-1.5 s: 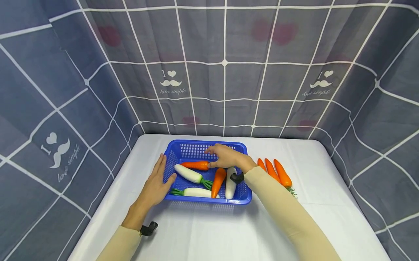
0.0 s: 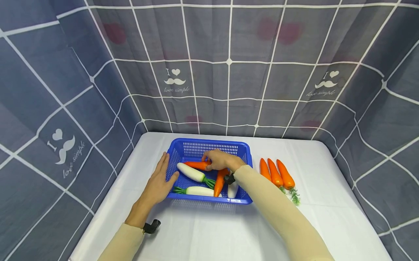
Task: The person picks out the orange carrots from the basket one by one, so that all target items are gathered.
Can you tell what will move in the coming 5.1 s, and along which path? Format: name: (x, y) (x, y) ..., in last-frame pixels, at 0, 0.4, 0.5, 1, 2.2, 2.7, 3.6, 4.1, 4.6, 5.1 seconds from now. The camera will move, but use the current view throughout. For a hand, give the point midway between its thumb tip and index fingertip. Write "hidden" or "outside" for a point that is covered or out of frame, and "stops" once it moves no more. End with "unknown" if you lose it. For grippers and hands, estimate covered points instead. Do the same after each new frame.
orange carrot: (198, 165) (198, 165) (199, 164) (200, 160) (214, 151) (226, 150) (259, 152) (280, 157) (293, 164) (300, 173)
right hand: (202, 166) (201, 166) (202, 165) (203, 162) (217, 155) (230, 156) (260, 158) (278, 162) (293, 170) (301, 177)

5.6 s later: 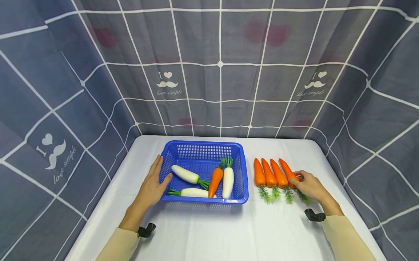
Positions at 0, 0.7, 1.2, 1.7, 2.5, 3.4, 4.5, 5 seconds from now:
right hand: (293, 178) (292, 177) (291, 171) (271, 164) (232, 164) (212, 179) stops

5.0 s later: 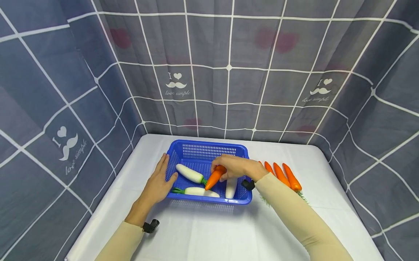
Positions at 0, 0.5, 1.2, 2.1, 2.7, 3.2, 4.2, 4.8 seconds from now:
orange carrot: (215, 177) (217, 174) (221, 161) (248, 151) (274, 155) (291, 163) (301, 177) (300, 178)
right hand: (215, 180) (216, 178) (222, 166) (248, 155) (274, 159) (291, 166) (303, 177) (304, 179)

